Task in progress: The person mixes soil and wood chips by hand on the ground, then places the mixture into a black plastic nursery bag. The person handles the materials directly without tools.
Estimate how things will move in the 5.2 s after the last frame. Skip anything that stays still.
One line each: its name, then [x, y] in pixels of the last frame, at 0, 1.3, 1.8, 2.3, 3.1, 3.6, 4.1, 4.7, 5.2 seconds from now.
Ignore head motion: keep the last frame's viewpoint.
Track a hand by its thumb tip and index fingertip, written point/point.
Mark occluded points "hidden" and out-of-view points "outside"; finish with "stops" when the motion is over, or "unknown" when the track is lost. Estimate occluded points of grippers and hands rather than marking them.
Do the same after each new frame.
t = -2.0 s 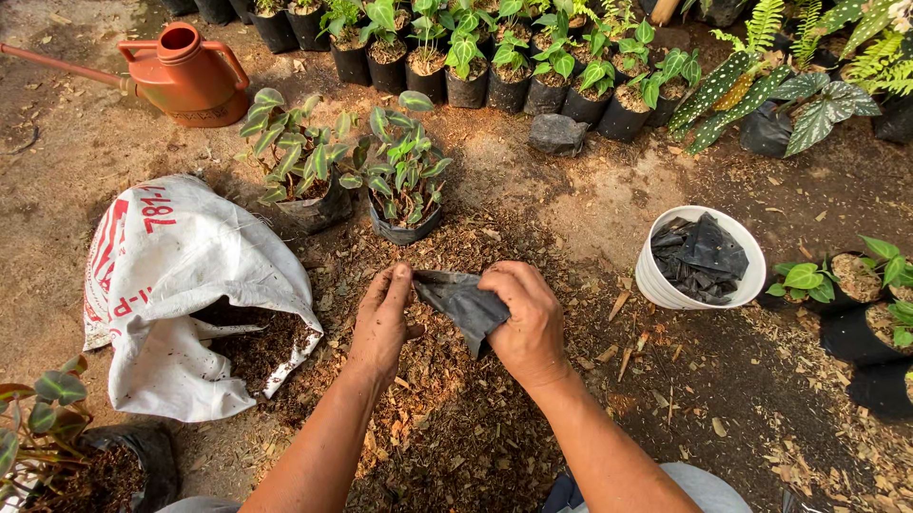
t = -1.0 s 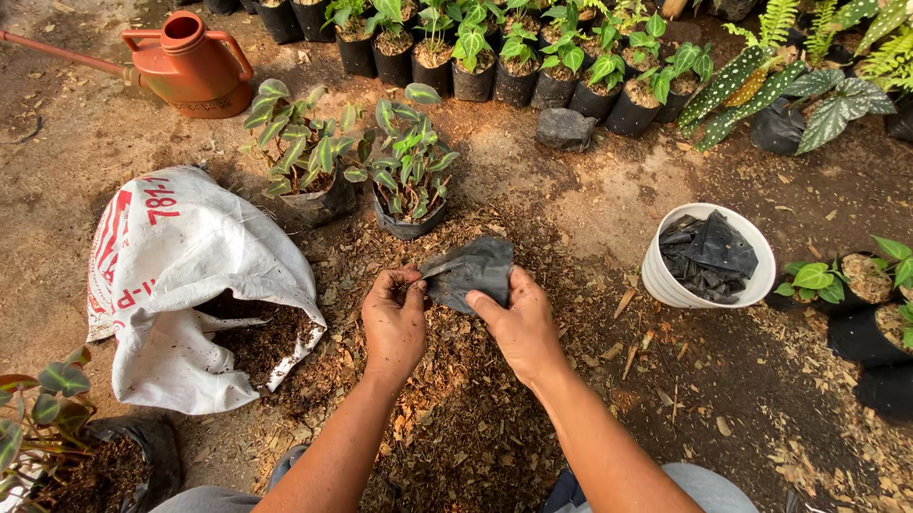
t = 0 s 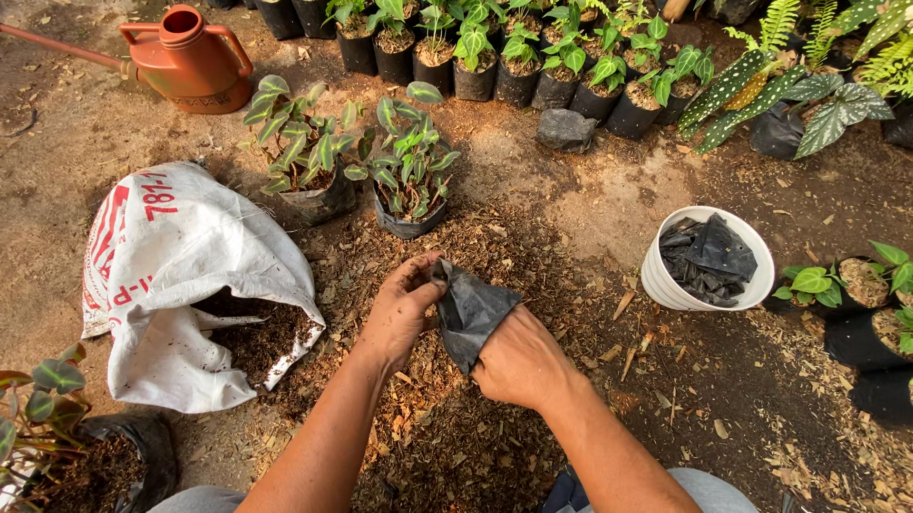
black plastic nursery bag: [469, 312] [475, 292] [484, 296] [492, 275] [493, 292] [495, 307] [512, 314] [504, 322] [498, 326]
left hand: [442, 285]/[445, 257] [436, 276]/[429, 280] [447, 284]/[442, 280] [430, 269]/[425, 273] [437, 270]/[431, 263] [449, 275]/[456, 273] [458, 302]/[481, 264] [446, 277]/[473, 286] [458, 301]/[468, 299]
right hand: [486, 358]/[469, 345] [474, 299]/[476, 285] [495, 287]/[487, 289] [525, 267]/[537, 267] [536, 269]/[536, 270] [496, 299]/[490, 281] [507, 289]/[494, 282] [467, 325]/[456, 326] [494, 350]/[484, 343]

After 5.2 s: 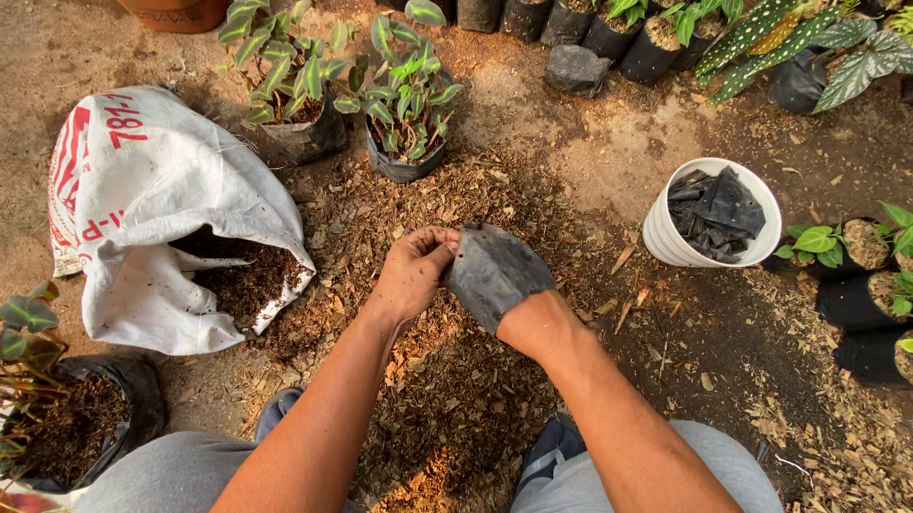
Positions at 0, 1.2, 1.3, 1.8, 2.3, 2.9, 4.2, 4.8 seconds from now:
black plastic nursery bag: [495, 274] [477, 263] [487, 266] [512, 274] [508, 274] [514, 273] stops
left hand: [454, 247]/[465, 245] [439, 224]/[457, 223] [446, 226]/[467, 224] [465, 253]/[490, 220] [458, 258]/[485, 218] [462, 240]/[488, 228] [476, 256]/[497, 233] [461, 256]/[490, 222]
right hand: [490, 297]/[480, 291] [480, 279]/[472, 267] [477, 265]/[470, 253] [503, 253]/[487, 248] [498, 257]/[483, 253] [484, 259]/[473, 253] [507, 250]/[498, 248] [500, 248]/[491, 245]

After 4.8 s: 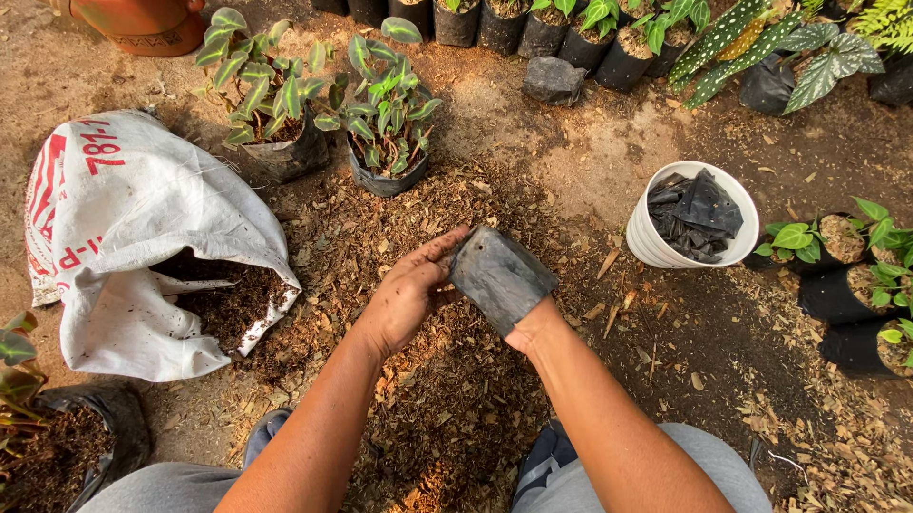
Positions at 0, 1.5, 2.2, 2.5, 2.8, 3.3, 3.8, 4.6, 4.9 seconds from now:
black plastic nursery bag: [501, 278] [472, 270] [478, 272] [435, 283] [347, 254] [290, 288] [308, 289] [276, 276] [256, 250]
soil and wood chip mixture: [445, 346] [445, 346] [445, 346] [445, 346] [445, 346] [452, 309] [444, 292] [419, 279] [423, 257]
left hand: [443, 268]/[471, 233] [423, 232]/[445, 234] [433, 250]/[451, 244] [382, 244]/[404, 237] [277, 231]/[309, 224] [256, 277]/[281, 281] [289, 296]/[302, 294] [272, 293]/[294, 287] [252, 252]/[281, 246]
right hand: [483, 259]/[475, 255] [448, 278]/[434, 261] [454, 259]/[446, 255] [448, 276]/[443, 288] [446, 256]/[439, 260] [425, 486]/[381, 465] [412, 350]/[381, 340] [346, 372]/[330, 347] [419, 331]/[415, 309]

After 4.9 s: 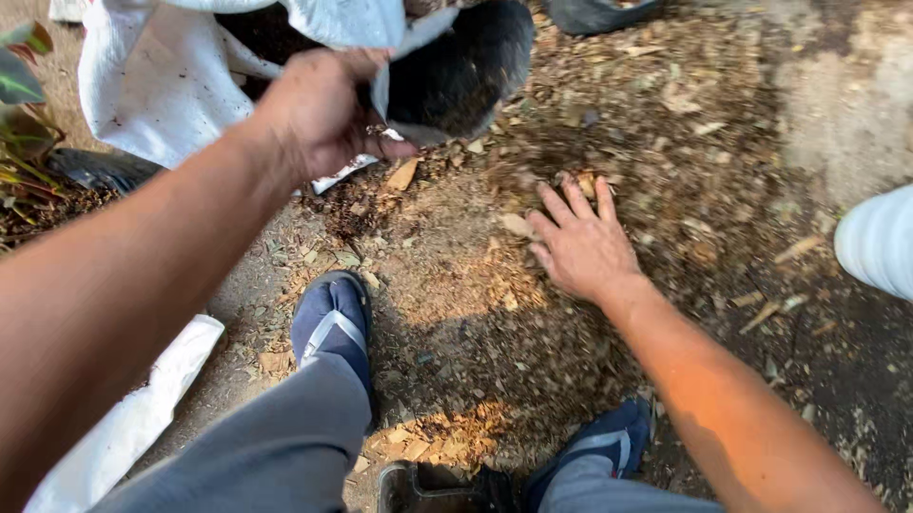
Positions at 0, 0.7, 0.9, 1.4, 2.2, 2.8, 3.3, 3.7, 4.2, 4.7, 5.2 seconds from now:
black plastic nursery bag: [451, 71] [481, 163] [480, 181] [459, 168] [433, 179] [480, 234] [459, 230] stops
soil and wood chip mixture: [613, 164] [631, 234] [629, 217] [640, 172] [630, 155] [590, 136] [590, 136] [619, 138] [685, 262] [675, 340] [670, 309]
left hand: [372, 57]/[415, 63] [426, 183]/[458, 171] [433, 196]/[460, 187] [410, 180]/[438, 170] [397, 195]/[424, 186] [434, 188]/[427, 194] [447, 152]/[422, 130] [536, 132]/[538, 109] [631, 221]/[634, 214] [588, 238]/[603, 249] [589, 234]/[590, 224]
right hand: [533, 247]/[533, 214] [524, 400]/[483, 365] [515, 364]/[481, 332] [568, 278]/[571, 227] [552, 251]/[550, 214] [514, 237]/[519, 218] [528, 188]/[547, 144] [548, 215]/[555, 180] [639, 266]/[673, 217] [615, 277]/[612, 265] [624, 243]/[616, 244]

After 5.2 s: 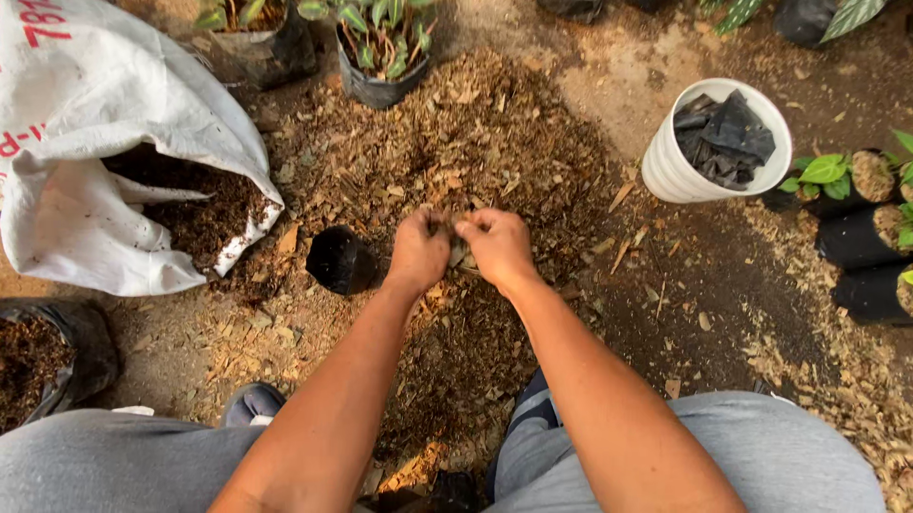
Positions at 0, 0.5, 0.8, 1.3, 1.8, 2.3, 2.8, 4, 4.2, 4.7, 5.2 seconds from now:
soil and wood chip mixture: [455, 235] [461, 208] [463, 207] [469, 206] [466, 205] [462, 204] [462, 205] [436, 211] [452, 213] [449, 207] [439, 176]
left hand: [443, 232]/[444, 226] [449, 208]/[455, 208] [450, 212]/[454, 206] [467, 212]/[466, 209] [454, 200]/[452, 192] [454, 216]/[457, 216] [454, 199]/[454, 198] [453, 235]/[460, 226] [461, 236]/[458, 225] [460, 223]/[466, 225] [461, 208]/[465, 201]
right hand: [462, 226]/[461, 230] [469, 227]/[468, 211] [478, 201]/[481, 200] [481, 197]/[477, 200] [479, 200]/[479, 201] [469, 228]/[470, 205] [482, 187]/[467, 200] [455, 234]/[460, 202] [478, 242]/[484, 226] [467, 228]/[474, 202] [466, 203]/[461, 181]

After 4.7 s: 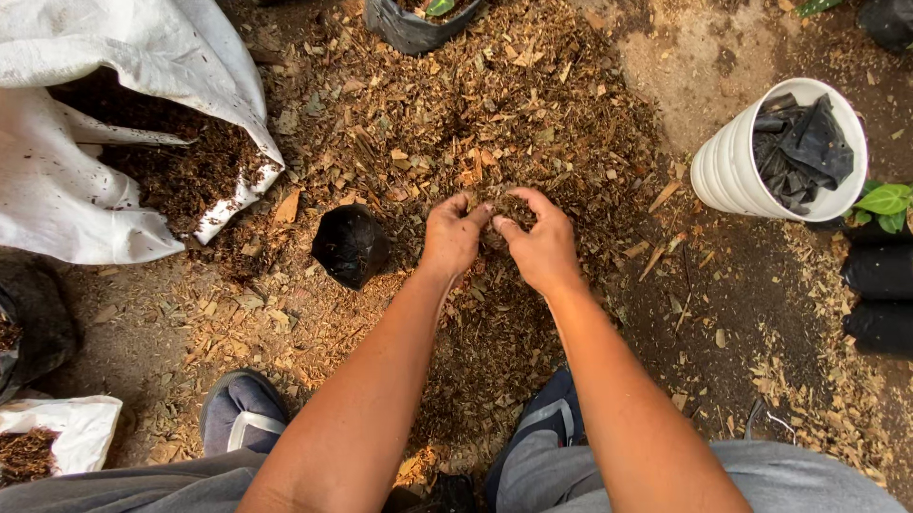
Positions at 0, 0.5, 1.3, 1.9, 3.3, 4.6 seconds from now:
soil and wood chip mixture: [502, 211] [506, 180] [499, 182] [482, 228] [508, 187] [475, 180]
left hand: [488, 209]/[495, 211] [497, 196]/[502, 189] [492, 183]/[486, 160] [460, 244]/[468, 219] [518, 215]/[515, 199] [456, 164]/[446, 131]
right hand: [497, 217]/[509, 187] [508, 195]/[506, 168] [513, 197]/[510, 193] [495, 244]/[498, 211] [524, 213]/[533, 181] [498, 241]/[494, 215]

